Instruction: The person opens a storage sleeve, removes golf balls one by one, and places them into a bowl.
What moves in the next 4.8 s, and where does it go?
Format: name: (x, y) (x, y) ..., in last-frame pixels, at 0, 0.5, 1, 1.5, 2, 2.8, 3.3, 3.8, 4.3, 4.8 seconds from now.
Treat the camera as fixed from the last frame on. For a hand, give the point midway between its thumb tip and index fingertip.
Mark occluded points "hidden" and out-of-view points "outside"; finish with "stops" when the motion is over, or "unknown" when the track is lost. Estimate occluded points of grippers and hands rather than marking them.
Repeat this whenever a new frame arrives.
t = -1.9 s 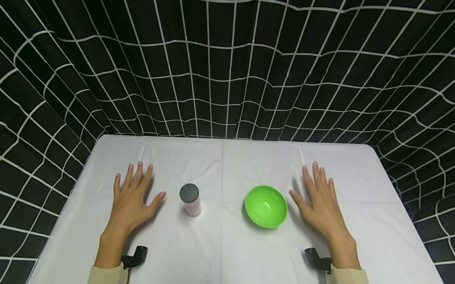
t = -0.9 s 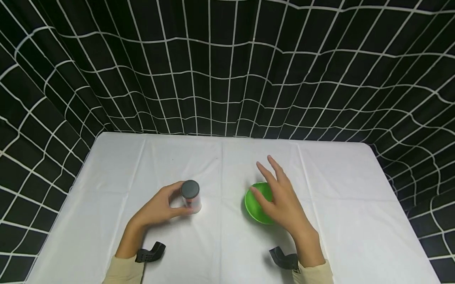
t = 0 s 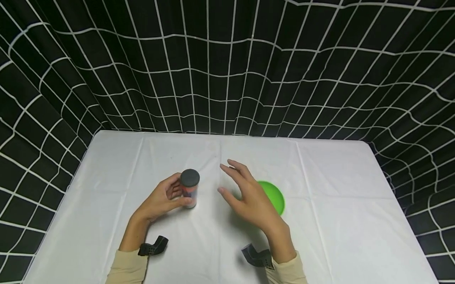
clear plastic tube: (190, 192) (195, 189) (192, 187) (192, 186) (193, 187) (184, 182) (183, 182) (182, 182) (179, 181) (185, 183)
dark gray round cap: (190, 177) (214, 187) (215, 193) (214, 190) (215, 194) (209, 193) (209, 205) stops
orange golf ball: (190, 189) (204, 187) (204, 190) (204, 187) (205, 190) (196, 182) (195, 182) (194, 181) (192, 182) (205, 186)
blue golf ball: (190, 196) (193, 189) (192, 187) (192, 186) (193, 188) (181, 182) (181, 182) (179, 182) (176, 182) (188, 183)
orange golf ball: hidden (183, 192) hidden hidden hidden hidden hidden hidden (162, 177) (173, 179)
left hand: (206, 186) (213, 186) (211, 184) (209, 182) (209, 184) (201, 179) (200, 179) (200, 179) (195, 179) (199, 179)
right hand: (231, 175) (221, 183) (222, 190) (222, 188) (223, 190) (219, 191) (217, 199) (218, 197) (222, 181) (220, 183)

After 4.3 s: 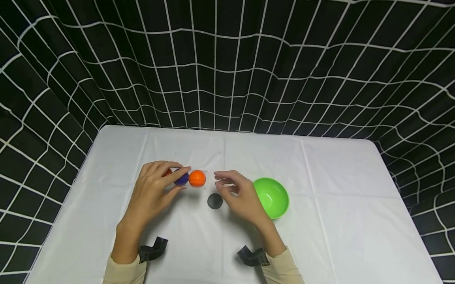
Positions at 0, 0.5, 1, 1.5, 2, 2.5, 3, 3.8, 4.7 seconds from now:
clear plastic tube: (184, 177) (190, 179) (191, 179) (192, 181) (190, 179) (190, 179) (189, 179) (192, 180) (194, 182)
orange golf ball: (197, 178) (210, 182) (220, 183) (240, 182) (263, 185) (265, 190) (265, 192) hidden hidden
blue golf ball: (181, 177) (193, 179) (189, 179) (191, 181) (188, 180) (188, 180) (187, 180) (190, 180) (192, 182)
orange golf ball: (168, 173) (178, 175) (175, 175) hidden hidden hidden hidden (176, 177) hidden
left hand: (201, 175) (204, 175) (207, 177) (209, 178) (207, 177) (207, 177) (206, 177) (210, 177) (209, 180)
right hand: (226, 178) (225, 179) (230, 180) (248, 180) (267, 183) (269, 188) (268, 190) (261, 179) (236, 182)

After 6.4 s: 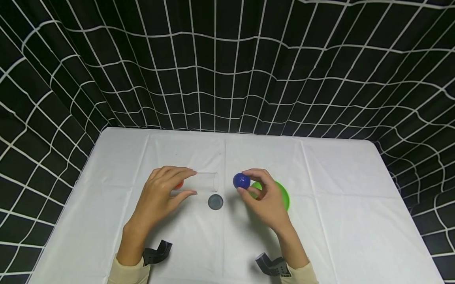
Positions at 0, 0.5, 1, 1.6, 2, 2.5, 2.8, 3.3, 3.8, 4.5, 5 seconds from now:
blue golf ball: (242, 181) (256, 182) (267, 184) (272, 189) (273, 191) (268, 194) stops
orange golf ball: (178, 184) (179, 184) (181, 185) (181, 185) (182, 185) (183, 186) (184, 186) (182, 182) (181, 179) (183, 180) (207, 184)
right hand: (249, 179) (261, 180) (270, 182) (275, 186) (276, 188) (275, 183) (269, 183) (254, 181) (247, 184) (236, 182) (235, 183)

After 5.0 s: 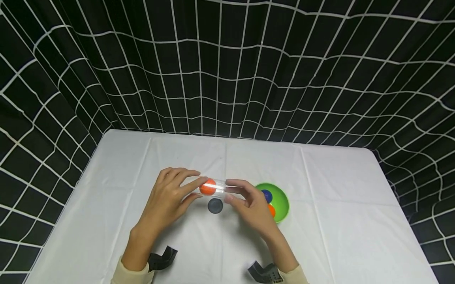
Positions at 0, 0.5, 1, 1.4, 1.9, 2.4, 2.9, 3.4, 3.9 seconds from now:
clear plastic tube: (201, 186) (201, 185) (198, 184) (199, 183) (199, 182) (197, 182) (196, 181) (196, 182) (185, 177)
orange golf ball: (208, 187) (230, 189) (249, 187) (255, 186) (257, 191) (259, 196) (258, 199) (259, 204) (259, 204)
left hand: (216, 183) (214, 182) (213, 179) (212, 180) (212, 180) (209, 179) (209, 178) (208, 179) (200, 175)
right hand: (235, 186) (239, 185) (255, 181) (261, 184) (262, 189) (263, 194) (263, 193) (271, 187) (274, 183)

